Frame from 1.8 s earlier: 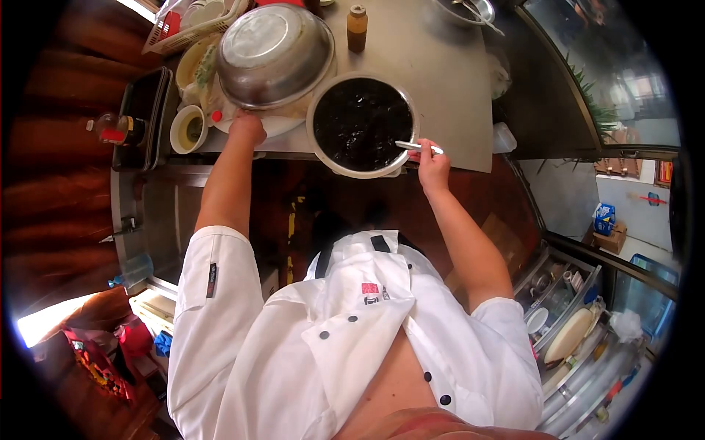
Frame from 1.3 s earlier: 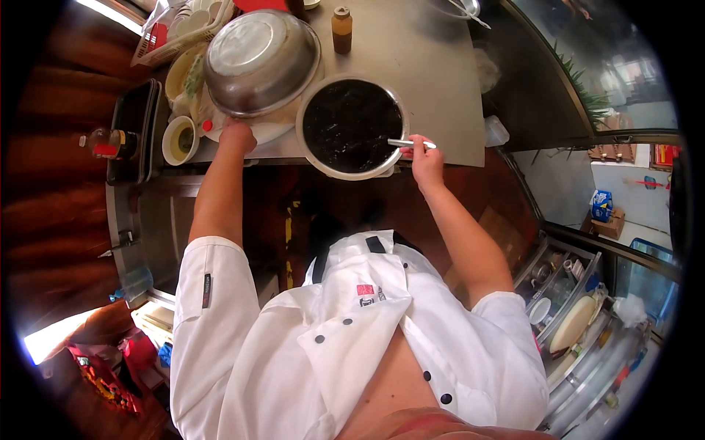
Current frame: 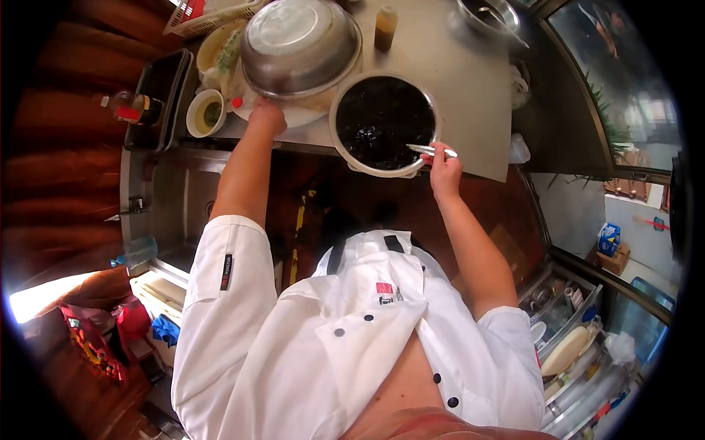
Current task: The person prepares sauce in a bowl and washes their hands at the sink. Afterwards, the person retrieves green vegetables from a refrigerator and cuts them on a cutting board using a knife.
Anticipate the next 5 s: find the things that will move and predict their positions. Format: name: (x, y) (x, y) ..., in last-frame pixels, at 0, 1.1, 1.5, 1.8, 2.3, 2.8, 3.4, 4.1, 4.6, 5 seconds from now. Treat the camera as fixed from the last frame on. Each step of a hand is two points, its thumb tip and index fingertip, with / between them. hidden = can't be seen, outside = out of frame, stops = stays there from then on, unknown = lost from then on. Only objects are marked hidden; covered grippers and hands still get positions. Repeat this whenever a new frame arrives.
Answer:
metal ladle: (425, 150) (433, 112) (444, 149) (442, 147) (435, 144) (436, 141) stops
right hand: (438, 144)/(430, 146) (444, 110)/(441, 111) (458, 140)/(452, 142) (456, 144)/(449, 144) (449, 139)/(439, 141) (451, 136)/(442, 137) stops

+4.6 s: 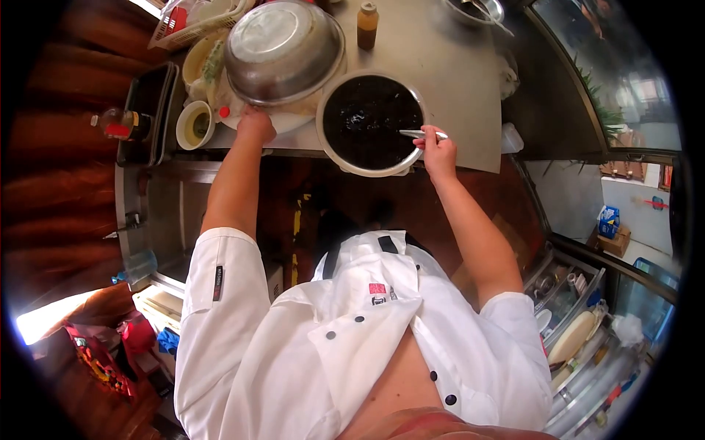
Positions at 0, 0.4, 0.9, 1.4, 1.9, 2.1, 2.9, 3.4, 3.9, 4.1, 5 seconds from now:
metal ladle: (418, 133) (423, 134) (422, 136) (422, 139) (421, 139) (412, 144) (436, 120) (430, 137) (427, 135) (430, 131) (426, 126)
right hand: (432, 125)/(425, 127) (437, 126)/(428, 129) (437, 128)/(429, 130) (436, 131)/(427, 133) (433, 131)/(425, 134) (422, 134)/(415, 138) (446, 113)/(442, 116) (445, 131)/(438, 134) (441, 129)/(433, 132) (440, 127)/(432, 130) (437, 120)/(430, 123)

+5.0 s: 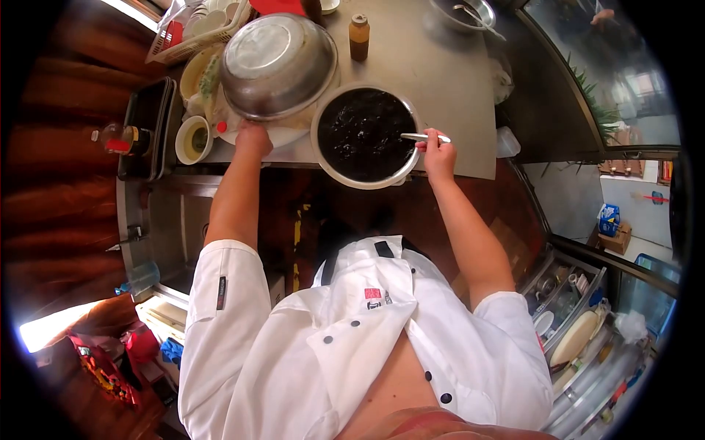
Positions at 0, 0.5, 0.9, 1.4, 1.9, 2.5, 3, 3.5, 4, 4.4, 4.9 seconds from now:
metal ladle: (419, 136) (416, 133) (400, 134) (400, 132) (409, 129) (419, 145) (413, 153) (409, 154) (412, 153) (421, 141) (418, 138)
left hand: (260, 139)/(250, 123) (261, 140)/(250, 124) (262, 141)/(246, 121) (262, 139)/(244, 120) (261, 139)/(251, 126) (262, 141)/(246, 121) (262, 142)/(249, 124) (262, 141)/(247, 123) (292, 166)/(283, 148) (319, 157)/(320, 152) (324, 155)/(329, 145)
right hand: (429, 130)/(422, 133) (421, 129)/(415, 133) (411, 127)/(405, 131) (409, 125)/(402, 128) (418, 124)/(411, 127) (436, 137)/(427, 139) (429, 145)/(422, 147) (421, 145)/(414, 147) (423, 146)/(417, 148) (432, 132)/(428, 132) (431, 129)/(422, 132)

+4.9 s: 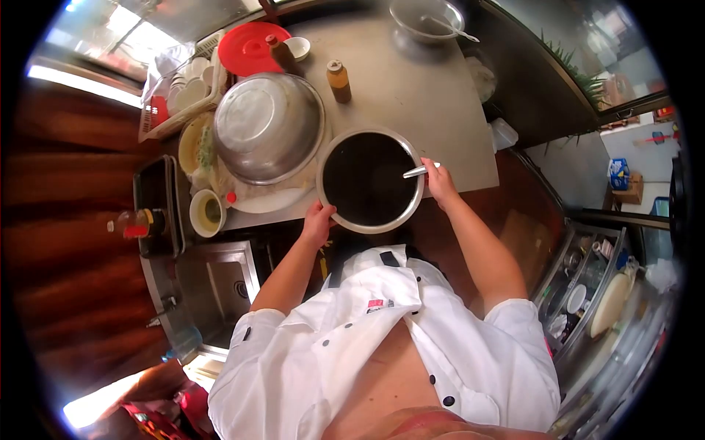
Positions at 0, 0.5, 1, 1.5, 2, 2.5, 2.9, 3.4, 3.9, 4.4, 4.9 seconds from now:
steel bowl of dark sauce: (370, 179) (375, 162) (373, 59) outside (346, 19) stops
metal ladle: (418, 172) (432, 164) (445, 60) (401, 1) (383, 23) (378, 25) (387, 27) stops
red plastic lid: (252, 48) (252, 48) (252, 48) (252, 48) (252, 48) (252, 48) (252, 48) (252, 48) (257, 54) (260, 15) (341, 21)
left hand: (334, 208)/(337, 197) (327, 184)/(332, 175) (312, 72)/(320, 65) (303, 7)/(308, 4) (307, 23)/(313, 21) (306, 27)/(309, 29) (234, 37)/(223, 27) (221, 57)/(215, 60) (222, 58)/(214, 61) outside (375, 27)/(376, 20)
right hand: (428, 160)/(420, 164) (447, 154)/(437, 154) (462, 49)/(446, 54) outside (395, 16)/(391, 23) (390, 17)/(387, 24) (402, 62)/(402, 70) (465, 186)/(463, 189) (477, 241)/(475, 243) (479, 240)/(477, 243) (464, 187)/(461, 188)

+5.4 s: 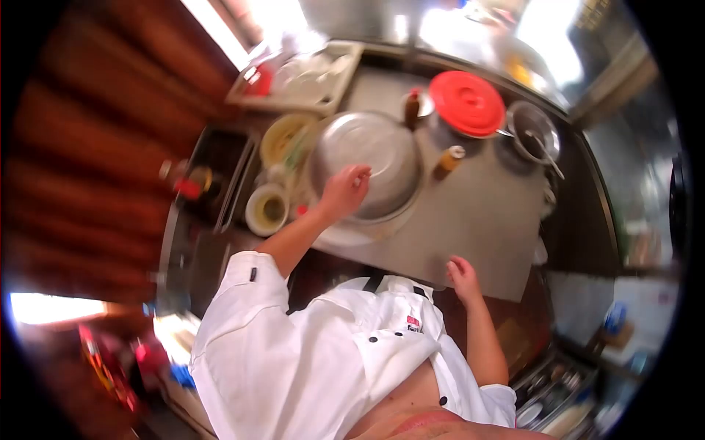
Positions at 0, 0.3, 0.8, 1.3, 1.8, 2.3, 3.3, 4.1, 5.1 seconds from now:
blue cloth: (182, 374) (182, 374) (182, 374) (182, 374) (182, 374) (182, 374) (182, 374) (182, 376) (197, 377)
left hand: (364, 178)/(366, 170) (253, 301)/(250, 296) (197, 265)/(188, 260) (215, 273)/(216, 268) (209, 273)/(213, 270) (220, 280)/(218, 274) (227, 285)/(223, 275) (189, 379)/(184, 381) (188, 394)/(181, 377)
right hand: (451, 265)/(450, 260) (363, 281)/(360, 275) (246, 308)/(248, 305) (203, 272)/(202, 276) (208, 291)/(207, 282) (217, 265)/(218, 269) (229, 285)/(232, 283) (237, 321)/(231, 314) (215, 351)/(201, 325)

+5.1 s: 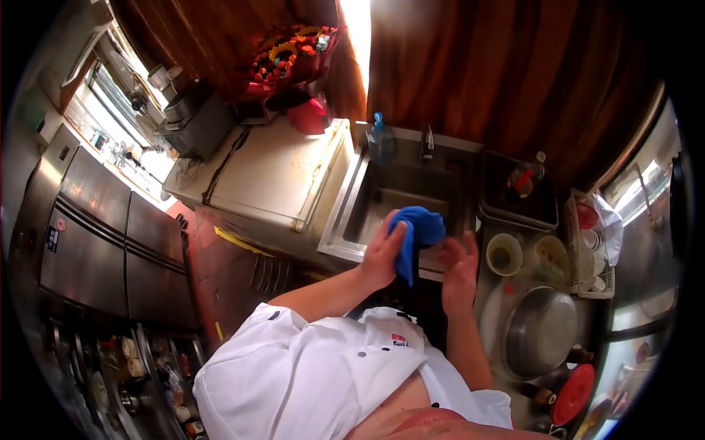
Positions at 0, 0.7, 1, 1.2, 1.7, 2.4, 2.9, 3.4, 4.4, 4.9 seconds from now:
blue cloth: (415, 233) (356, 207) (327, 182) (298, 184) (262, 181) (258, 175) stops
clear plastic bottle with red handle: (524, 179) (524, 179) (524, 179) (524, 179) (524, 179) (524, 179) (526, 179) (520, 187) (473, 228) (463, 278)
small red bottle cap: (508, 288) (508, 288) (508, 288) (508, 288) (508, 288) (507, 287) (528, 276) (556, 166) (529, 236) (517, 303)
left hand: (401, 224)/(415, 212) (313, 188)/(346, 183) (285, 174)/(300, 167) (283, 166)/(300, 168) (264, 170)/(262, 160) (388, 229)/(397, 221) (531, 186)/(523, 177) (512, 185)/(514, 178) (474, 227)/(480, 220) (477, 275)/(483, 266)
right hand: (463, 264)/(465, 234) (364, 192)/(340, 188) (305, 169)/(310, 164) (289, 180)/(285, 165) (366, 229)/(373, 225) (507, 289)/(509, 290) (525, 279)/(529, 280) (554, 179)/(557, 173) (524, 247)/(527, 239) (513, 312)/(522, 295)

